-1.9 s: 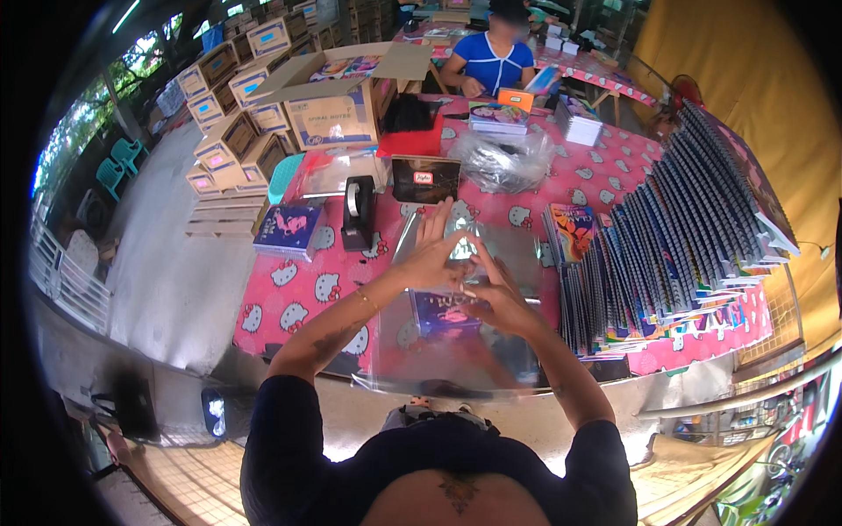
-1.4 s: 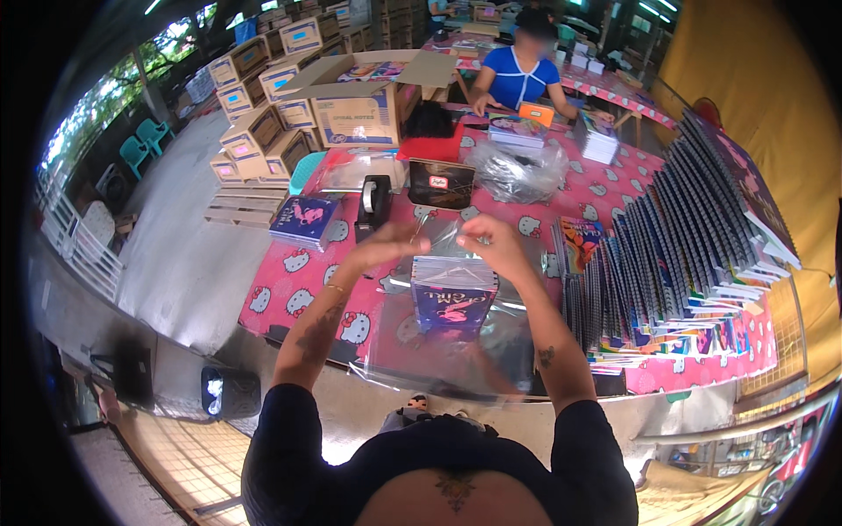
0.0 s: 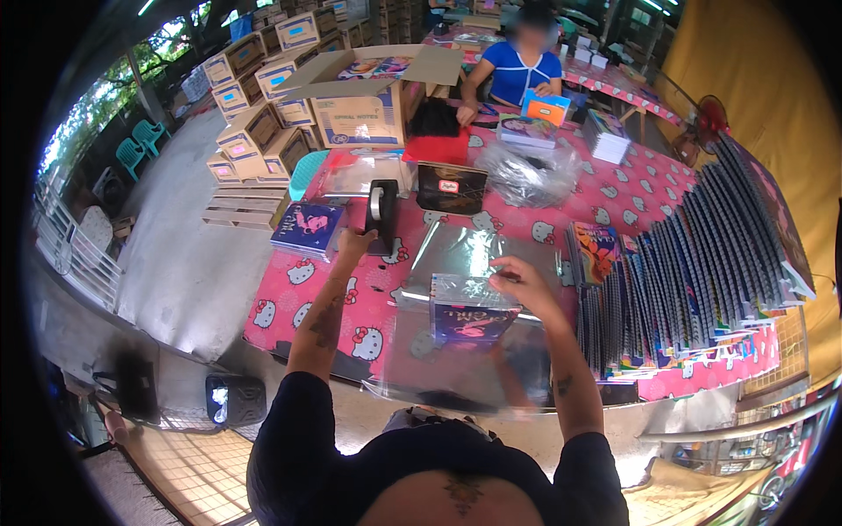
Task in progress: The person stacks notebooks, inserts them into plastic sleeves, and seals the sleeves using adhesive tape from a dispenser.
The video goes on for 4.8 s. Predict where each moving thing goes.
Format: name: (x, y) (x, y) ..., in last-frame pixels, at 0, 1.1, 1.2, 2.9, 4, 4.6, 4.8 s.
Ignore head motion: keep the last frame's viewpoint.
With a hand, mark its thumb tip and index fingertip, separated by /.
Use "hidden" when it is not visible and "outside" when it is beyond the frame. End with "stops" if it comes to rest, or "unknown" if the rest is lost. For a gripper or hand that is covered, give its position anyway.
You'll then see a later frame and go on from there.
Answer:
plastic-wrapped bundle of purple notebooks: (472, 309) (476, 311) (478, 314) (306, 214) stops
bundle of spiral notebooks with blue and purple covers: (763, 213) (763, 213) (763, 213) (769, 231) (761, 141) (327, 302) (328, 307)
left hand: (378, 230)/(374, 230) (421, 299)/(440, 273) (430, 309)/(441, 280) (736, 247)/(781, 196) (712, 149)/(687, 61) (315, 325)/(297, 285) (318, 326)/(297, 287)
right hand: (494, 281)/(494, 267) (507, 317)/(526, 274) (503, 315)/(519, 275) (775, 302)/(789, 277) unknown

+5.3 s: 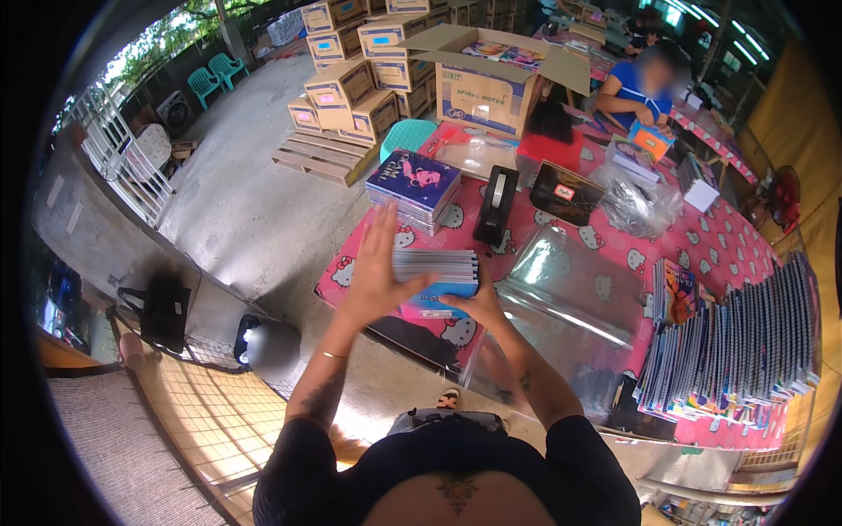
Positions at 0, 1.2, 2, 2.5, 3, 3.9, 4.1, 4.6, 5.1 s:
bundle of spiral notebooks with blue and purple covers: (434, 279) (541, 303) (574, 320) (581, 320) stops
clear plastic wrapping sheet: (559, 317) (559, 317) (559, 317) (559, 317) (559, 327) (576, 309) stops
left hand: (428, 278)/(402, 214) (505, 284)/(494, 276) (543, 283)/(518, 294) (528, 286)/(521, 300) (493, 368)/(496, 360) (516, 286)/(515, 287) (519, 285)/(518, 288) (528, 292)/(526, 296) (533, 294)/(530, 297)
right hand: (441, 299)/(465, 254) (586, 357)/(609, 327) (600, 341)/(590, 340) (601, 347)/(594, 342) (568, 398)/(571, 393) (632, 361)/(633, 356) (630, 352)/(626, 351) (615, 344)/(610, 345) (612, 346)/(608, 347)

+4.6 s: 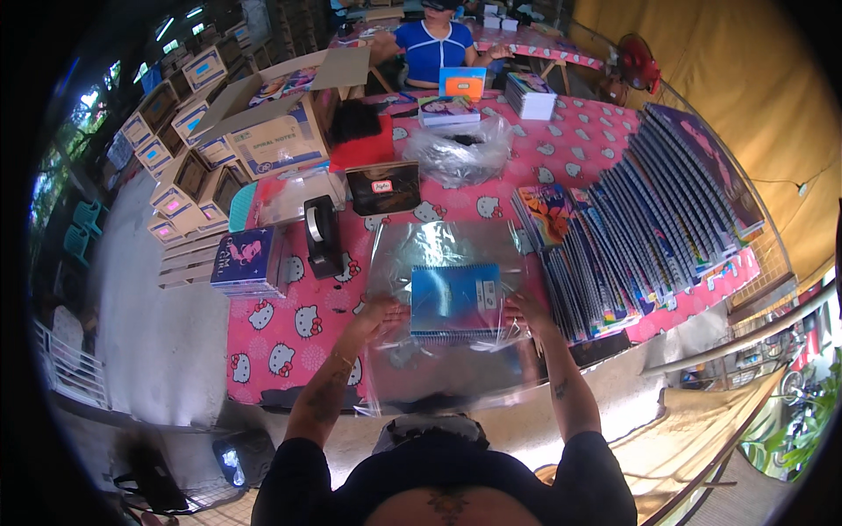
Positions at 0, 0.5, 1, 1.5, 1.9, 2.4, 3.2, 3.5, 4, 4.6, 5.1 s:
left hand: (393, 301)/(397, 304) (398, 302)/(399, 304) (387, 274)/(386, 273) (441, 241)/(443, 233) (445, 245)/(449, 232) (455, 309)/(458, 297) (412, 287)/(404, 282) (400, 276)/(403, 284) (455, 306)/(456, 286) (455, 320)/(457, 307) (410, 320)/(406, 302)
right hand: (510, 298)/(506, 301) (508, 302)/(506, 304) (432, 354)/(439, 324) (432, 353)/(437, 323) (437, 352)/(438, 321) (436, 348)/(439, 320) (465, 314)/(466, 302) (467, 312)/(466, 301) (470, 305)/(472, 291) (449, 346)/(451, 317) (470, 343)/(470, 312)

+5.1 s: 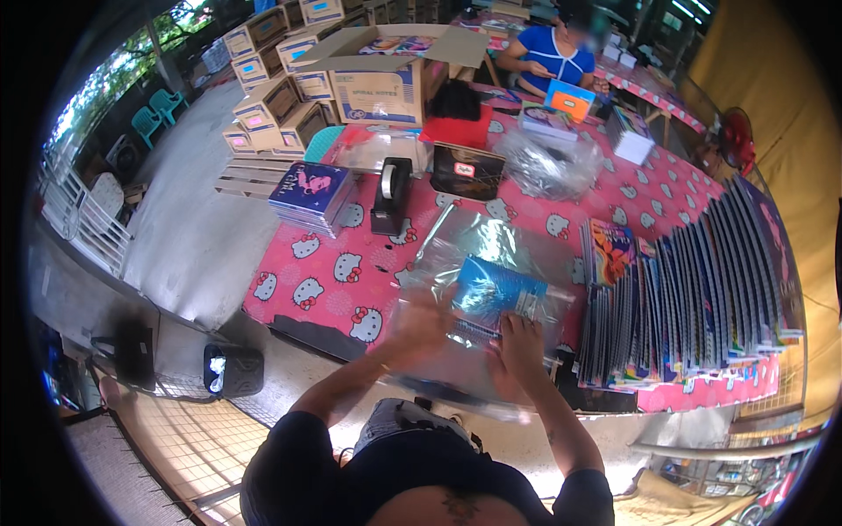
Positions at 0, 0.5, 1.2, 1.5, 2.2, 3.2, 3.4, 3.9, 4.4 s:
bundle of spiral notebooks with blue and purple covers: (497, 297) (497, 303) (493, 298) (492, 297) (478, 286) (476, 293) (481, 294) (495, 300) (488, 303)
clear plastic wrapping sheet: (493, 297) (492, 302) (489, 300) (488, 297) (479, 275) (478, 285) (482, 287) (498, 283) (493, 287)
left hand: (444, 302)/(447, 283) (377, 220)/(380, 224) (497, 312)/(476, 305) (485, 319)/(468, 307) (435, 297)/(433, 265) (365, 229)/(363, 227) (410, 233)/(414, 225) (465, 256)/(472, 252) (507, 280)/(507, 237)
right hand: (492, 344)/(503, 315) (495, 346)/(508, 317) (487, 345)/(500, 317) (488, 334)/(502, 308) (519, 299)/(523, 267) (460, 294)/(472, 259) (454, 284)/(470, 250) (532, 317)/(550, 280) (513, 296)/(507, 280)

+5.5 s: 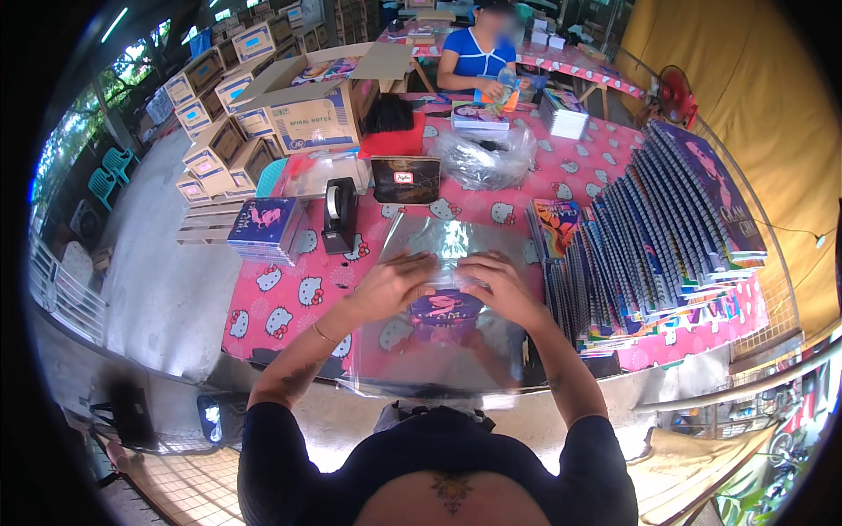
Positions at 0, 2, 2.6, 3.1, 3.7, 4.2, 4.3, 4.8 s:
bundle of spiral notebooks with blue and purple covers: (446, 295) (440, 291) (460, 276) (445, 304) (431, 298) (424, 298) (427, 301) (439, 301)
clear plastic wrapping sheet: (446, 288) (441, 285) (460, 276) (444, 291) (433, 290) (429, 288) (432, 290) (440, 290)
left hand: (429, 296)/(435, 264) (437, 263)/(442, 264) (462, 284)/(452, 248) (409, 270)/(407, 248) (335, 227)/(336, 229) (401, 264)/(410, 251) (408, 268)/(418, 253) (436, 272)/(443, 269)
right hand: (466, 291)/(462, 267) (459, 266)/(465, 244) (427, 325)/(398, 321) (480, 273)/(478, 258) (418, 298)/(428, 278) (402, 292)/(413, 265) (401, 296)/(412, 269) (461, 327)/(455, 296)

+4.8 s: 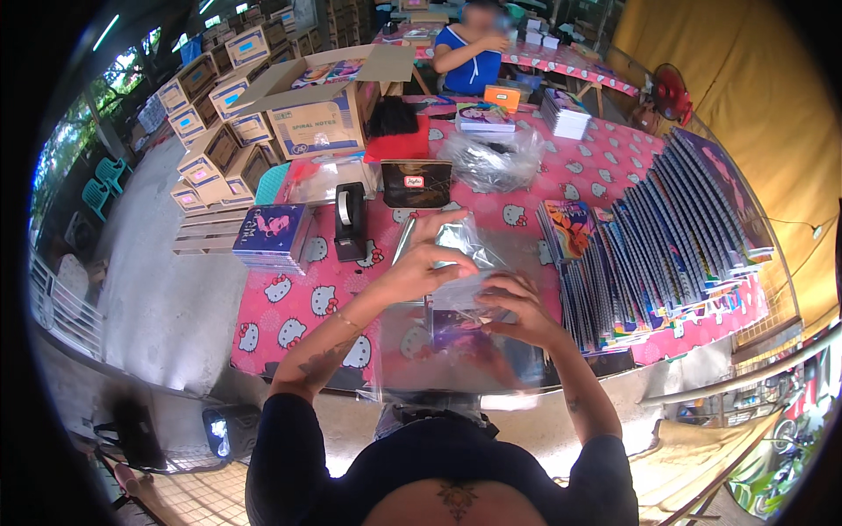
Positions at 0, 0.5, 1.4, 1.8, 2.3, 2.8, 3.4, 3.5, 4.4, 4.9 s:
bundle of spiral notebooks with blue and purple covers: (467, 305) (465, 300) (471, 304) (467, 312) (459, 318) (464, 308) (465, 306) (470, 305) (465, 303) (286, 221)
clear plastic wrapping sheet: (467, 295) (465, 292) (470, 297) (466, 303) (458, 312) (464, 301) (464, 301) (469, 300) (465, 300) (287, 222)
left hand: (465, 277)/(472, 273) (452, 274)/(457, 268) (469, 298)/(478, 270) (455, 281)/(457, 256) (455, 306)/(456, 288) (465, 279)/(461, 267) (340, 234)/(336, 235) (348, 245)/(349, 245) (413, 289)/(423, 262) (262, 227)/(254, 237)
right hand: (488, 330)/(481, 299) (494, 326)/(486, 297) (463, 256)/(462, 244) (479, 264)/(475, 230) (484, 306)/(482, 290) (485, 282)/(481, 260) (481, 277)/(478, 263) (488, 277)/(486, 263) (504, 303)/(513, 267) (435, 299)/(436, 274)

